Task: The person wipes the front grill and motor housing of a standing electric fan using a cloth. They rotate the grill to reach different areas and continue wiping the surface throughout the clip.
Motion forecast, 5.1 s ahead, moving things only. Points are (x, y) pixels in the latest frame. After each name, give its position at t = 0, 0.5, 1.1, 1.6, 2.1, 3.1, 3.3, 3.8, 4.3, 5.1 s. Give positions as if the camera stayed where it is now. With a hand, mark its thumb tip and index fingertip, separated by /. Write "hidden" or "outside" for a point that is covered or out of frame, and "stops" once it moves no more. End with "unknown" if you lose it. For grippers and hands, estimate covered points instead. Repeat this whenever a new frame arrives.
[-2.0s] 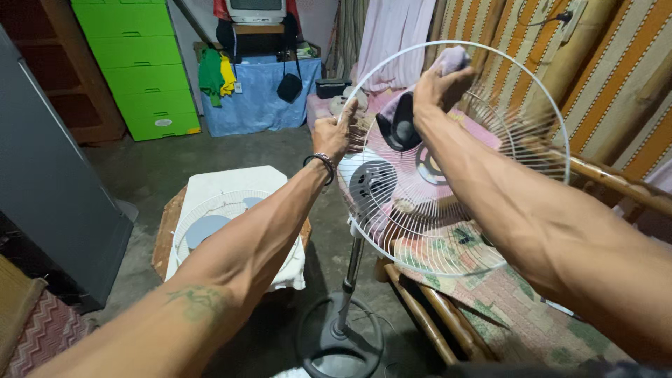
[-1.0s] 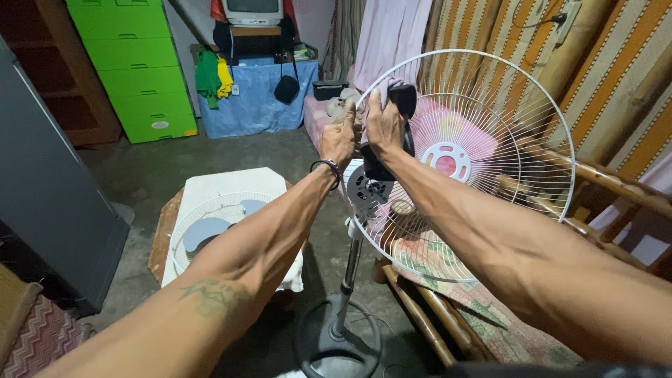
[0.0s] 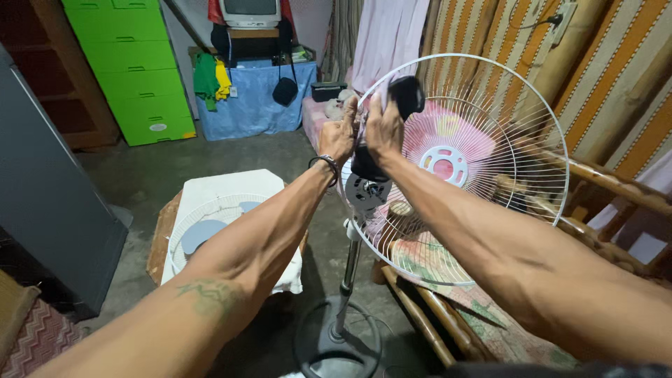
white wire fan grill: (443, 168) (444, 163) (434, 164) (432, 163) (431, 144) (424, 143) (422, 133) (436, 137) (425, 132) (424, 130)
lilac and black cloth: (388, 121) (378, 129) (370, 150) (370, 152) (361, 157) (359, 162) (358, 163) (370, 161) (352, 159) (362, 160)
left hand: (355, 101)/(355, 139) (350, 106)/(355, 134) (349, 109)/(343, 122) (346, 107)/(342, 122) (342, 108)/(345, 141) (336, 116)/(346, 143) (330, 115)/(345, 135) (332, 109)/(351, 130) (323, 107)/(343, 130) (323, 102)/(340, 126)
right hand: (380, 95)/(382, 93) (366, 110)/(360, 114) (357, 120)/(359, 126) (373, 106)/(382, 100) (349, 129)/(346, 123) (344, 136)/(345, 127) (340, 138)/(347, 121) (368, 124)/(377, 110) (339, 126)/(339, 121) (356, 135)/(352, 118)

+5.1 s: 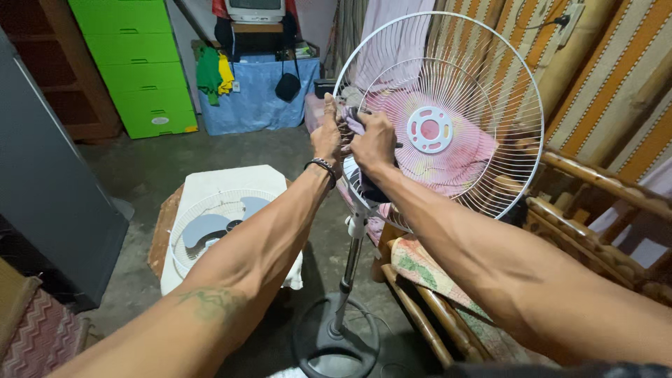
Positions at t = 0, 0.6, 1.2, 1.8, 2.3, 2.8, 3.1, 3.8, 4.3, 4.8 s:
white wire fan grill: (429, 129) (414, 123) (411, 116) (410, 117) (411, 111) (409, 108) (411, 109) (410, 111) (407, 115) (403, 113)
lilac and black cloth: (366, 158) (363, 180) (399, 160) (378, 169) (377, 158) (396, 162) (415, 150) (375, 172) (364, 182) (367, 185)
left hand: (329, 99)/(345, 124) (309, 98)/(332, 114) (314, 90)/(332, 110) (313, 92)/(329, 121) (312, 90)/(332, 113) (307, 89)/(326, 108) (309, 87)/(327, 116) (321, 93)/(330, 117) stops
right hand: (361, 133)/(357, 115) (342, 165)/(345, 171) (401, 129)/(398, 118) (355, 163)/(351, 150) (366, 145)/(366, 136) (391, 130)/(395, 121) (420, 111)/(426, 100) (362, 162)/(361, 152) (351, 173)/(344, 167) (358, 181)/(351, 178)

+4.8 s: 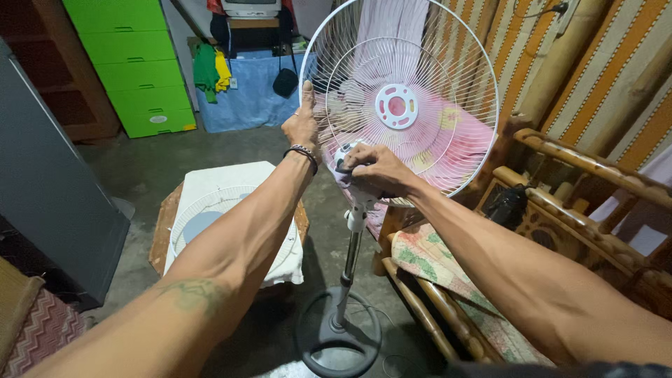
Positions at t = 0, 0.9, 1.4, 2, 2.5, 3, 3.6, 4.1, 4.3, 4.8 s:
lilac and black cloth: (360, 180) (361, 169) (361, 161) (392, 151) (364, 160) (355, 168) (369, 153) (379, 150) (370, 143) (387, 148)
left hand: (310, 84)/(318, 114) (296, 83)/(311, 105) (299, 83)/(313, 108) (305, 86)/(313, 103) (301, 91)/(310, 106) (299, 90)/(309, 107) (300, 88)/(310, 106) (299, 93)/(309, 111) stops
right hand: (351, 175)/(344, 172) (334, 159)/(334, 159) (353, 164)/(349, 149) (392, 127)/(386, 110) (362, 160)/(357, 152) (354, 176)/(349, 165) (373, 151)/(378, 136) (378, 139)/(386, 125) (366, 149)/(383, 127) (383, 133)/(392, 114)

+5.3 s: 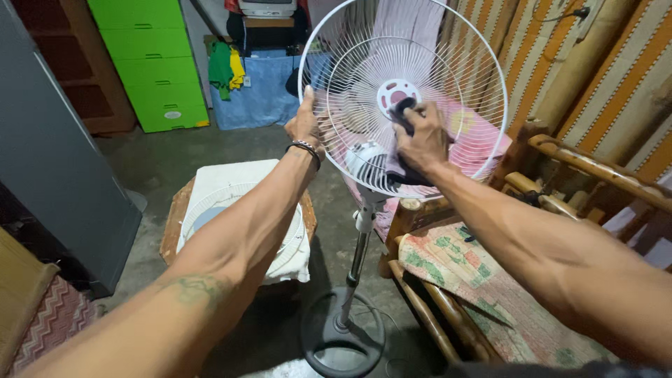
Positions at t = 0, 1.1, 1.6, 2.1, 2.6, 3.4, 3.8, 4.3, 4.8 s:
lilac and black cloth: (407, 145) (389, 182) (380, 176) (388, 163) (379, 173) (381, 167) (391, 142) (395, 136) (396, 158)
left hand: (307, 84)/(319, 103) (318, 88)/(326, 110) (315, 89)/(325, 108) (321, 88)/(331, 104) (315, 87)/(326, 106) (307, 91)/(318, 107) (306, 91)/(317, 108) stops
right hand: (400, 128)/(405, 115) (377, 176)/(372, 176) (369, 176)/(366, 173) (386, 151)/(390, 138) (360, 165)/(366, 165) (383, 173)/(372, 151) (394, 148)/(387, 134) (394, 146)/(395, 139) (381, 167)/(386, 163)

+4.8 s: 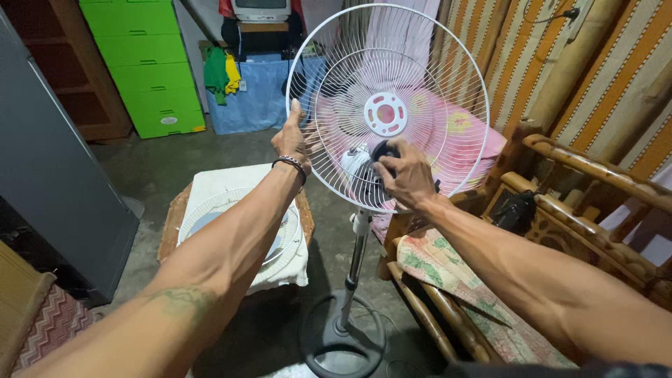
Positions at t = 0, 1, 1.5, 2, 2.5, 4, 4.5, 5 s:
lilac and black cloth: (388, 161) (386, 174) (393, 169) (407, 147) (408, 176) (415, 170) (413, 147) (415, 170)
right hand: (375, 169)/(379, 166) (379, 186)/(379, 176) (384, 172)/(384, 157) (399, 150)/(397, 138) (366, 185)/(368, 176) (370, 162)/(375, 157) (396, 131)/(400, 131) (380, 163)/(382, 159)

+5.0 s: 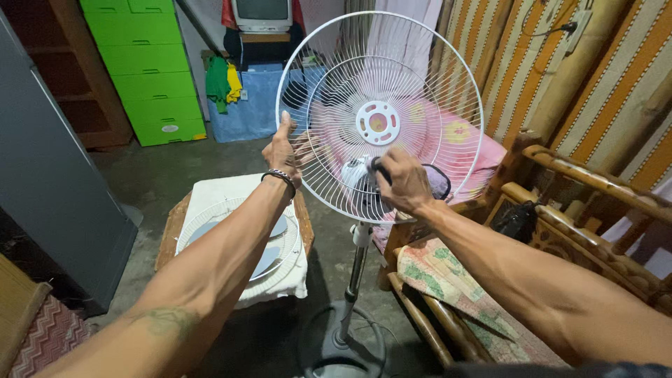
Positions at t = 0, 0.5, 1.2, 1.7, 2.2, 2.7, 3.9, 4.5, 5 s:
white wire fan grill: (378, 123) (377, 121) (371, 116) (364, 106) (357, 110) (367, 105) (370, 120) (380, 132) (382, 131)
lilac and black cloth: (414, 180) (416, 181) (407, 179) (400, 172) (399, 147) (371, 161) (404, 144) (422, 112) (421, 112)
left hand: (285, 112)/(296, 124) (284, 112)/(294, 125) (279, 107)/(291, 121) (270, 101)/(283, 112) (259, 104)/(273, 115) (273, 106)/(287, 114) (278, 122)/(292, 133) (287, 126)/(299, 135) (287, 124)/(299, 133)
right hand: (378, 172)/(380, 169) (376, 186)/(377, 178) (360, 178)/(363, 172) (349, 162)/(351, 158) (384, 107)/(389, 103) (360, 108)/(371, 110) (426, 61)/(427, 65) (394, 106)/(392, 75) (409, 102)/(416, 63)

